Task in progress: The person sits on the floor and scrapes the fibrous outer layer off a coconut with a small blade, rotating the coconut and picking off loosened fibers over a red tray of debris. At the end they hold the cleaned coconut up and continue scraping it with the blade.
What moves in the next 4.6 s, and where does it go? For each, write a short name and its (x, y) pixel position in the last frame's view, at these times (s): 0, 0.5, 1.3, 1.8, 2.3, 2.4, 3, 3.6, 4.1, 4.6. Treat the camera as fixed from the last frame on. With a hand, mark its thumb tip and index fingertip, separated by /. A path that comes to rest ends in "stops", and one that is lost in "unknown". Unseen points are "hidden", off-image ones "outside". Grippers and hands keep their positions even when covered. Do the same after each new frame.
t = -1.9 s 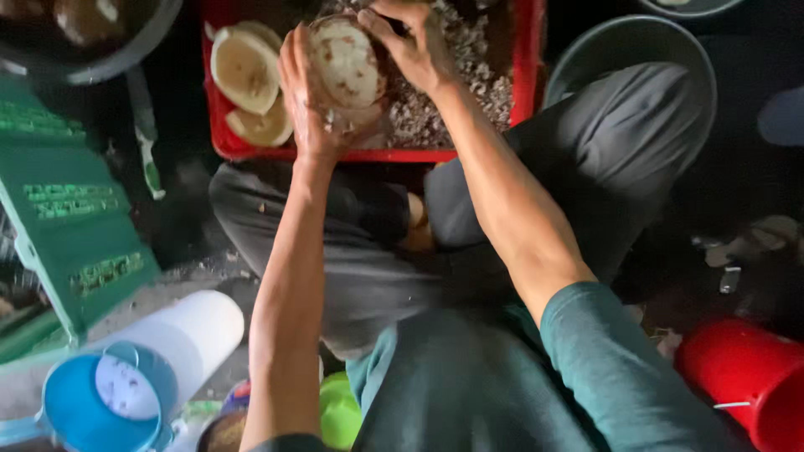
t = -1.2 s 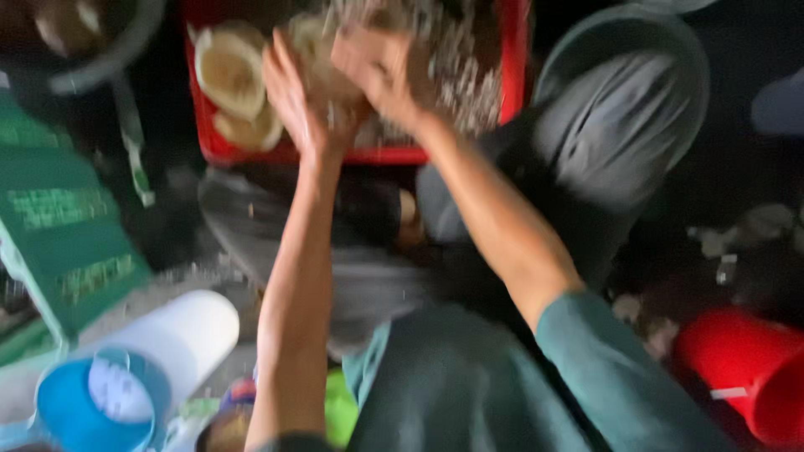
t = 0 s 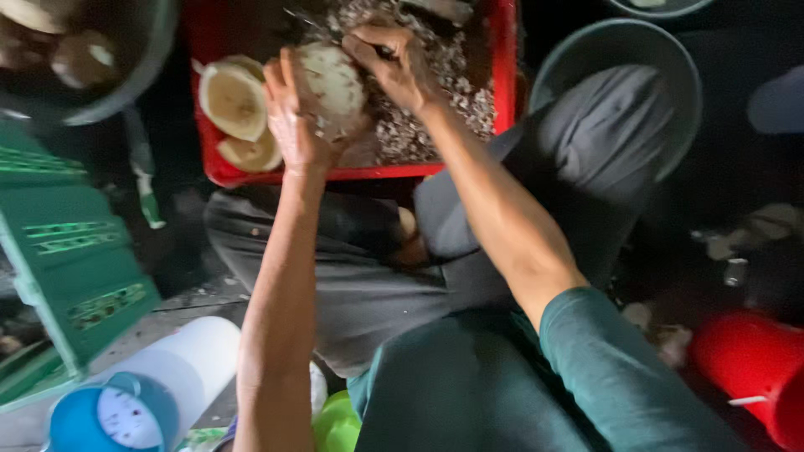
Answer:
small dark-handled scraping blade: (337, 36) (335, 32) (363, 50) (299, 23) (319, 30) (322, 32) (337, 35) (351, 38) (371, 42) (326, 35)
left hand: (357, 115)/(283, 45) (358, 115)/(277, 50) (349, 99)/(282, 63) (358, 108)/(286, 49) (356, 110)/(279, 46) (356, 111)/(281, 50) (348, 104)/(277, 56) (364, 118)/(282, 64) (367, 136)/(285, 47) (362, 111)/(288, 52)
right hand: (345, 54)/(339, 47) (327, 59)/(327, 57) (378, 51)/(367, 52) (305, 56)/(308, 48) (323, 48)/(326, 47) (327, 53)/(326, 44) (351, 79)/(341, 70) (361, 59)/(353, 57) (386, 57)/(375, 49) (334, 58)/(335, 59)

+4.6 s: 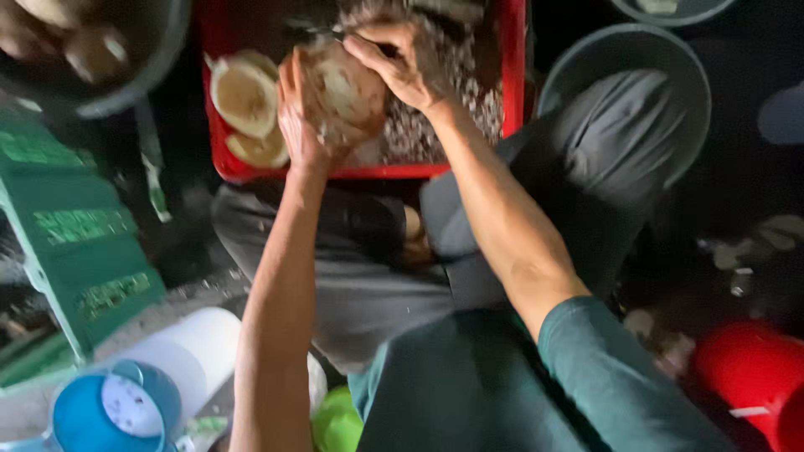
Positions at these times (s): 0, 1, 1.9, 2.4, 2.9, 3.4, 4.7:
small dark-handled scraping blade: (337, 33) (370, 40) (323, 27) (343, 30) (385, 42) (379, 44) (354, 60)
left hand: (370, 109)/(298, 48) (357, 111)/(290, 38) (378, 110)/(321, 51) (376, 111)/(303, 47) (371, 102)/(293, 47) (379, 110)/(308, 49) (341, 92)/(311, 47)
right hand: (344, 55)/(345, 56) (383, 61)/(368, 49) (314, 64)/(319, 61) (345, 56)/(347, 58) (368, 48)/(362, 38) (392, 55)/(379, 72) (363, 82)/(362, 78)

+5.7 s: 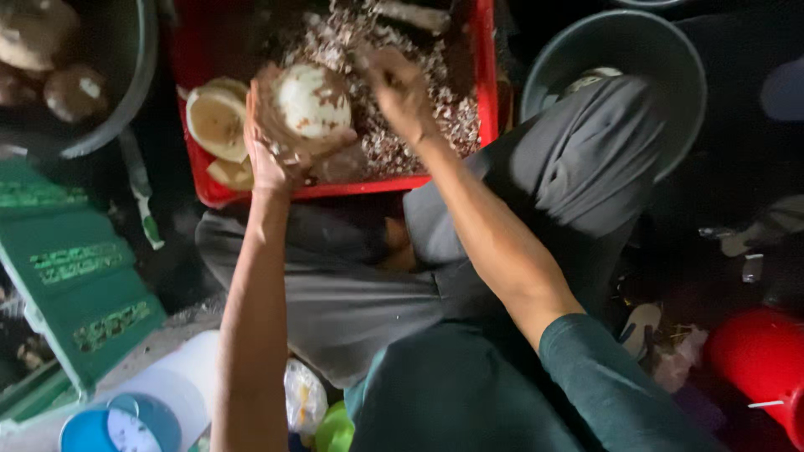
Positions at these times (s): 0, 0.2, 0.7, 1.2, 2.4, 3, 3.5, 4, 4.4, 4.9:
small dark-handled scraping blade: (371, 60) (277, 104) (323, 60) (323, 60) (367, 50) (295, 72) (317, 79) (333, 68) (347, 59) (377, 56)
left hand: (342, 133)/(271, 73) (349, 126)/(266, 71) (340, 123)/(288, 74) (337, 109)/(279, 73) (327, 134)/(276, 64) (358, 122)/(284, 67) (333, 111)/(275, 68) (356, 122)/(277, 73) (353, 117)/(278, 68) (349, 131)/(292, 82)
right hand: (356, 72)/(350, 78) (303, 96)/(309, 92) (321, 75)/(325, 73) (327, 85)/(333, 77) (380, 52)/(371, 40) (311, 74)/(315, 72) (328, 76)/(328, 71) (342, 70)/(336, 58) (346, 69)/(340, 59) (388, 65)/(375, 58)

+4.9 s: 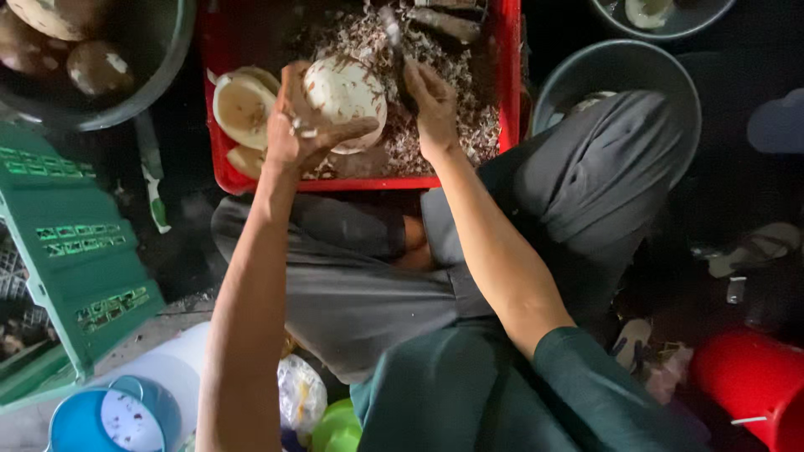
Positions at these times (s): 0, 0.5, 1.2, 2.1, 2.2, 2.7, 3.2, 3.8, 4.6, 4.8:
small dark-handled scraping blade: (400, 60) (341, 42) (381, 72) (335, 45) (329, 66) (354, 52) (370, 71) (338, 56) (368, 56) (386, 54)
left hand: (368, 130)/(315, 78) (369, 122)/(317, 70) (341, 107)/(325, 66) (369, 129)/(314, 78) (367, 123)/(313, 71) (372, 125)/(314, 77) (374, 139)/(298, 57) (376, 124)/(316, 77) (388, 127)/(321, 77) (370, 117)/(312, 71)
right hand: (410, 70)/(396, 62) (346, 62)/(346, 64) (373, 97)/(370, 84) (337, 63)/(340, 53) (339, 73)/(338, 60) (358, 73)/(356, 72) (379, 78)/(367, 92) (334, 80)/(339, 74) (369, 80)/(369, 75) (375, 79)/(373, 76)

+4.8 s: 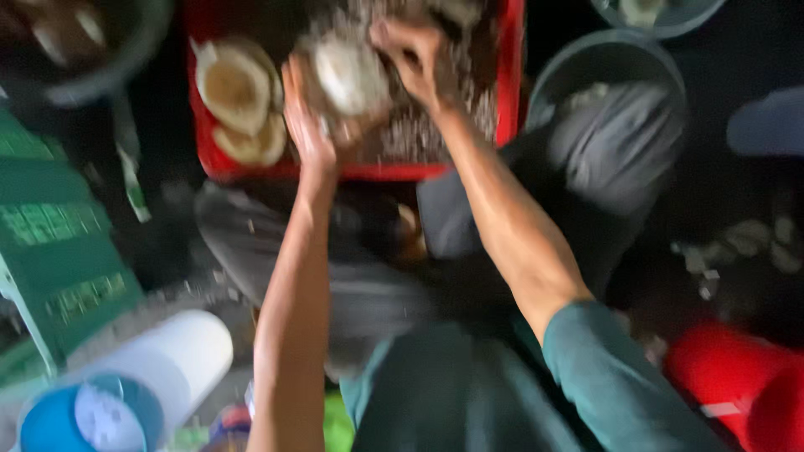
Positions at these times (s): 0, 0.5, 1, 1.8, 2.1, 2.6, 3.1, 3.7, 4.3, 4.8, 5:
partly peeled white coconut: (348, 78) (337, 68) (342, 72) (331, 85) (337, 91) (336, 93) (332, 86) (334, 72) (343, 79) (349, 79) (347, 87)
small dark-handled scraping blade: (383, 38) (369, 35) (357, 31) (391, 50) (333, 46) (354, 56) (371, 65) (347, 24) (365, 37) (371, 30) (372, 56)
left hand: (365, 103)/(305, 51) (341, 110)/(292, 49) (359, 98)/(291, 50) (363, 129)/(288, 53) (373, 117)/(296, 51) (365, 107)/(291, 50) (350, 105)/(287, 51) (361, 115)/(295, 48) (344, 94)/(299, 44) (382, 105)/(304, 47) (379, 107)/(299, 48)
right hand: (371, 63)/(369, 60) (367, 66)/(365, 56) (353, 52)/(346, 45) (402, 54)/(394, 55) (342, 57)/(344, 55) (349, 59)/(347, 63) (372, 55)/(363, 54) (338, 52)/(336, 49) (369, 58)/(357, 49) (374, 62)/(371, 67) (372, 52)/(370, 49)

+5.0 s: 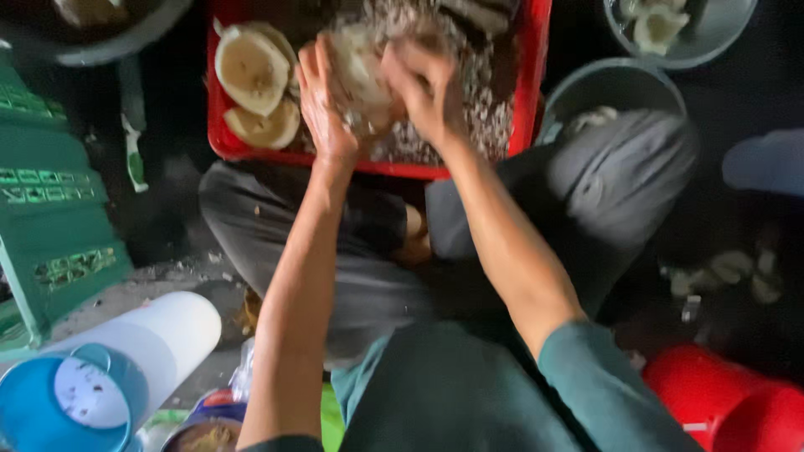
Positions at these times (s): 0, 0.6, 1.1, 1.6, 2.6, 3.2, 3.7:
partly peeled white coconut: (363, 78) (366, 75) (360, 72) (352, 66) (358, 66) (348, 71) (360, 63)
small dark-handled scraping blade: (392, 50) (436, 24) (379, 18) (389, 24) (402, 47) (354, 23) (359, 23)
left hand: (393, 102)/(319, 34) (370, 99)/(326, 18) (382, 105)/(342, 21) (379, 109)/(334, 28) (391, 97)/(329, 20) (381, 91)/(325, 21) (381, 86)/(319, 20)
right hand: (393, 46)/(390, 43) (431, 48)/(426, 44) (379, 43)/(375, 41) (392, 42)/(387, 41) (395, 49)/(389, 40) (361, 44)/(368, 46) (364, 38)/(363, 30)

